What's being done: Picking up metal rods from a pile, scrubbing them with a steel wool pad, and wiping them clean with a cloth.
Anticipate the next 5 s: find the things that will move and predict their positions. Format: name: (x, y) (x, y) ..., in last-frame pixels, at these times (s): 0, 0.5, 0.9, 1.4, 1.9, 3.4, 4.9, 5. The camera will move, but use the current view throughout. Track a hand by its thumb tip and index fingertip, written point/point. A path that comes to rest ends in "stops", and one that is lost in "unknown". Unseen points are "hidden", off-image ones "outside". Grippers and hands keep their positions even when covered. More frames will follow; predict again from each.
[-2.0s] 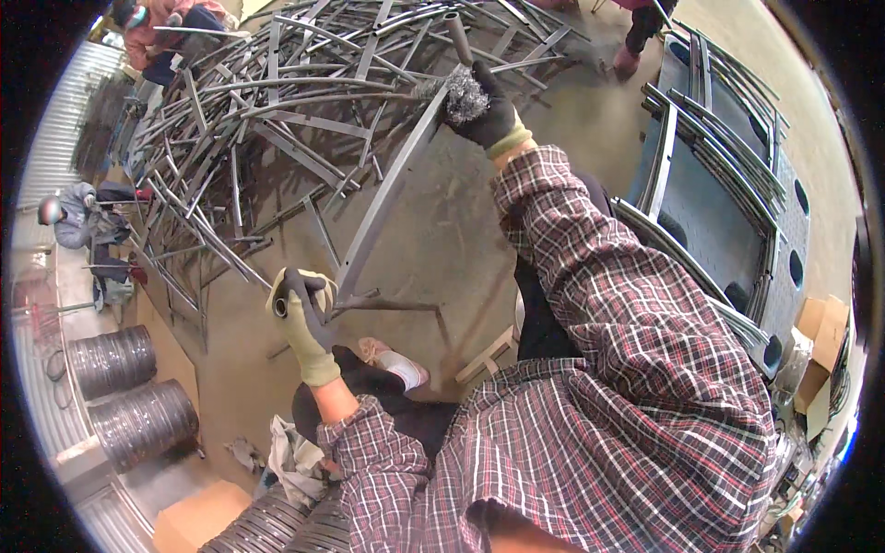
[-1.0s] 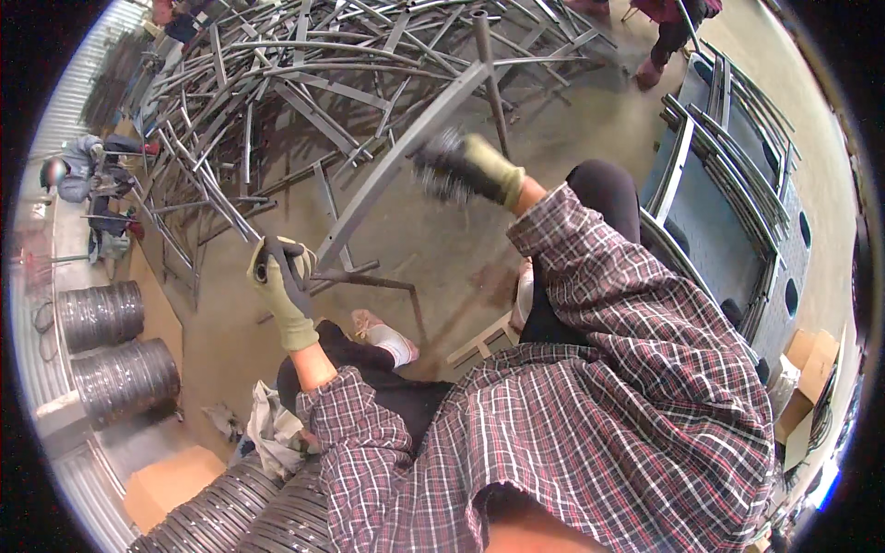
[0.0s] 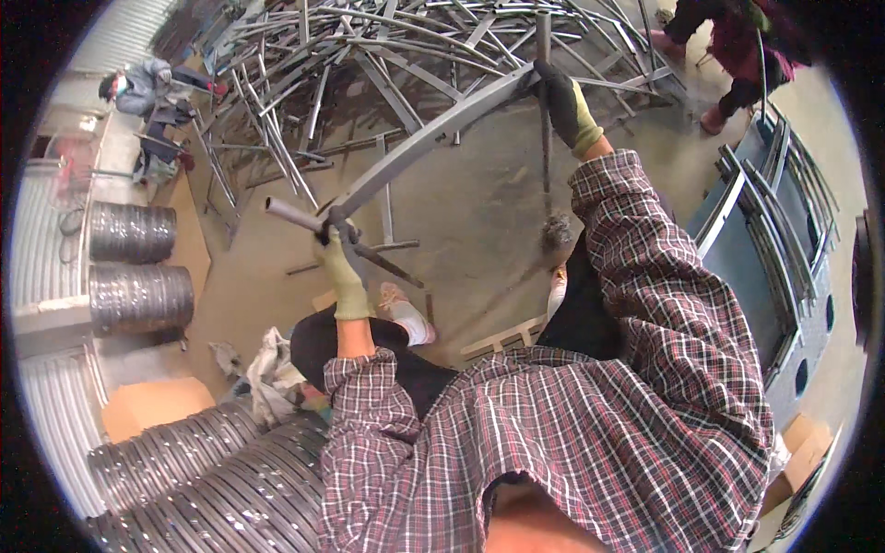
H-shaped metal rod frame: (431, 131) (443, 108) (440, 106) (367, 104) (369, 93) (391, 116) (338, 132) (327, 113)
left hand: (331, 216)/(339, 215) (340, 148)/(325, 140) (321, 136)/(311, 122) (235, 199)/(248, 189) (292, 179)/(301, 176) (246, 150)/(232, 145) (278, 185)/(279, 174) (275, 176)/(277, 173)
right hand: (538, 71)/(527, 73) (557, 71)/(541, 80) (546, 77)/(529, 85) (508, 19)/(495, 7) outside (544, 66)/(531, 68) outside outside

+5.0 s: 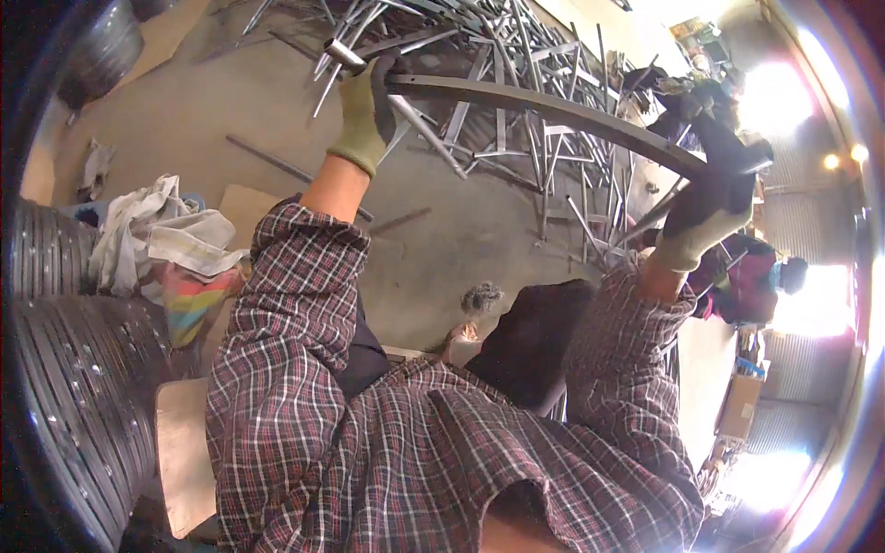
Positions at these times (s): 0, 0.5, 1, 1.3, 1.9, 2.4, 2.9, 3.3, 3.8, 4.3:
H-shaped metal rod frame: (553, 108) (510, 103) (498, 154) (493, 175) (486, 166) (486, 193) (481, 181) (476, 188) (478, 188) (481, 204)
left hand: (390, 59)/(393, 58) (367, 24)/(369, 17) (421, 87)/(423, 64) (450, 135)/(436, 76) (701, 345)/(774, 281) unknown
right hand: (731, 152)/(723, 123) (666, 184)/(657, 165) (588, 194)/(580, 187) (600, 212)/(593, 206) (598, 202)/(585, 198) (603, 213)/(599, 208) (592, 206)/(587, 203) (591, 200)/(577, 199) (594, 204)/(581, 204) (595, 218)/(586, 217)

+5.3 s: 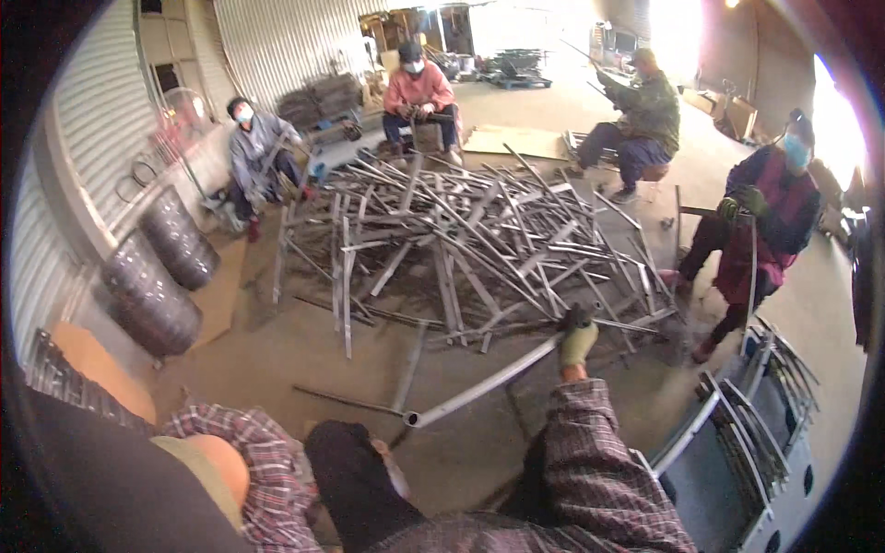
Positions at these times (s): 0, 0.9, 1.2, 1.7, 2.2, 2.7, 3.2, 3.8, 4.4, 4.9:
H-shaped metal rod frame: (491, 382) (501, 337) (513, 324) (472, 293) (400, 273) (399, 287) (511, 250) (477, 255) (471, 273) (495, 308)
left hand: (294, 333)/(259, 285) (422, 341)/(420, 336) (432, 323)/(432, 309) (356, 319)/(355, 321) (352, 327)/(357, 326) (335, 322)/(341, 318) (404, 270)/(388, 247) (365, 271)/(356, 269) (363, 308)/(357, 299) (427, 307)/(424, 288)
right hand: (579, 307)/(571, 308) (601, 315)/(596, 316) (597, 316)/(590, 316) (586, 299)/(584, 283) (519, 245)/(521, 231) (506, 265)/(511, 246) (572, 286)/(573, 283) (570, 281)/(582, 275) (560, 289)/(563, 287) (550, 331)/(545, 331)

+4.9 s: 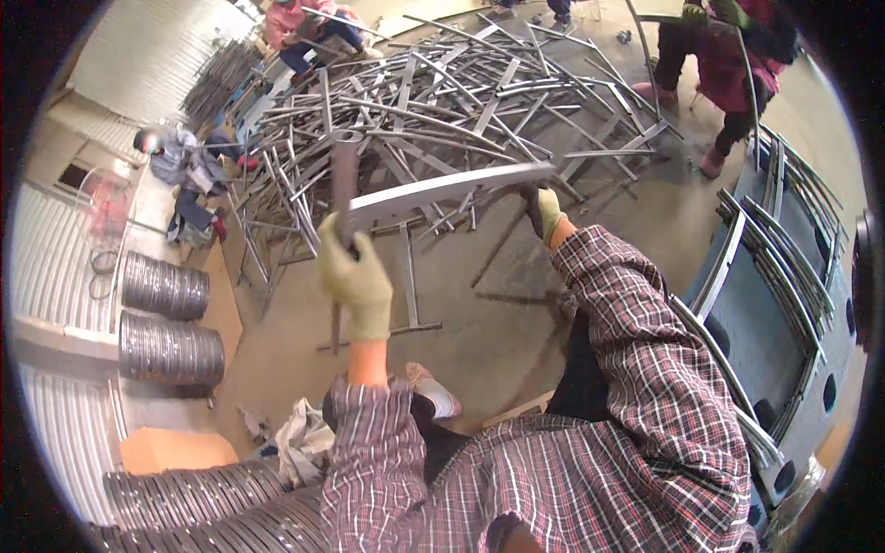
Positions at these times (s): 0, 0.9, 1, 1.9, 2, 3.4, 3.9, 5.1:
H-shaped metal rod frame: (449, 184) (352, 185) (362, 180) (358, 269) (360, 263) (396, 271) (399, 274) (465, 205)
steel wool pad: (571, 314) (571, 314) (571, 314) (571, 314) (571, 314) (475, 226) (528, 221) (573, 148)
left hand: (358, 227)/(343, 209) (336, 275)/(336, 267) (335, 276)/(336, 268) (370, 226)/(353, 211) (363, 227)/(345, 214) (418, 255)/(400, 237) (411, 261)/(393, 242) (312, 284)/(286, 283)
right hand: (532, 181)/(527, 183) (440, 69)/(433, 52) (451, 68)/(443, 53) (587, 260)/(587, 235) (602, 265)/(602, 246) (486, 221)/(476, 191) (524, 228)/(515, 198) (576, 139)/(565, 106)

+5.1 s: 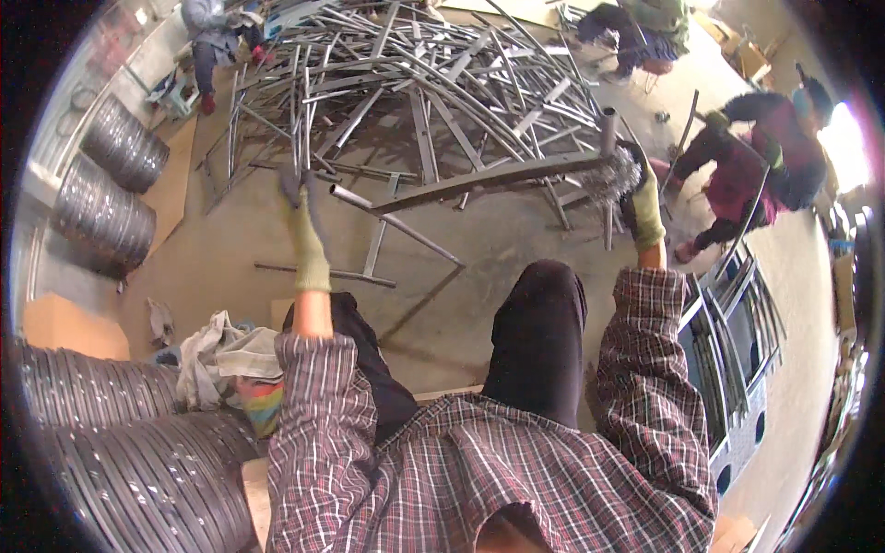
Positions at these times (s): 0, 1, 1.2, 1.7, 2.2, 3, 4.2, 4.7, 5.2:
H-shaped metal rod frame: (491, 177) (483, 202) (517, 194) (523, 193) (505, 192) (500, 190) (513, 197) (516, 191) (508, 196)
steel wool pad: (611, 176) (561, 195) (416, 240) (424, 236) (413, 237) (475, 210) (527, 195) (428, 283) (516, 211)
left hand: (310, 184)/(277, 173) (396, 167)/(414, 178) (384, 171)/(401, 180) (390, 170)/(407, 182) (385, 163)/(405, 175) (384, 165)/(399, 166) (389, 169)/(413, 193) stops
right hand: (615, 170)/(619, 142) (561, 183)/(566, 169) (432, 234)/(420, 216) (439, 225)/(430, 207) (417, 227)/(409, 206) (482, 220)/(476, 197) (546, 201)/(543, 190) (437, 281)/(441, 249) (521, 219)/(512, 200)

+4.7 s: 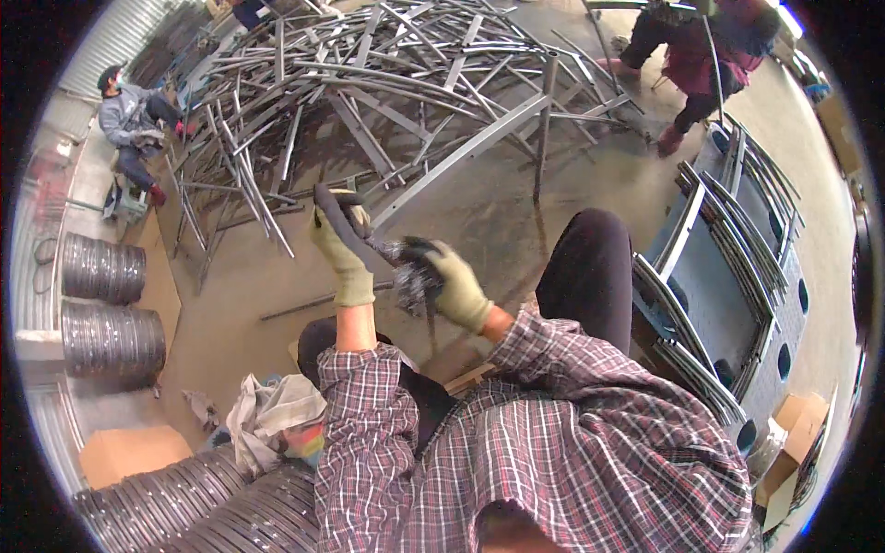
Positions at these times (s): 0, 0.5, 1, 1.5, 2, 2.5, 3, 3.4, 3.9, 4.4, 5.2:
H-shaped metal rod frame: (459, 155) (452, 163) (504, 147) (463, 160) (490, 197) (475, 149) (462, 144) (468, 145) (494, 144) (477, 137) (486, 128)
steel wool pad: (415, 278) (475, 170) (569, 132) (453, 185) (506, 169) (580, 183) hidden hidden hidden hidden hidden
blue cloth: hidden hidden hidden hidden hidden (582, 333) (582, 333) (574, 330) (428, 227) (459, 138) (414, 180)
left hand: (318, 190)/(352, 200) (318, 196)/(356, 201) (312, 214)/(347, 225) (343, 203)/(377, 212) (385, 245)/(415, 237) (346, 197)/(354, 200) (312, 195)/(328, 202) (326, 195)/(356, 196) (385, 180)/(396, 159) (385, 170)/(394, 163) (404, 176)/(393, 150)
right hand: (419, 276)/(410, 243) (482, 178)/(465, 162) (505, 155)/(496, 150) (471, 195)/(457, 170) (517, 180)/(511, 171) (593, 188)/(589, 165) (565, 373)/(582, 337) (576, 330)/(578, 321) (486, 204)/(469, 171) (481, 128)/(476, 117) (422, 212)/(411, 204)

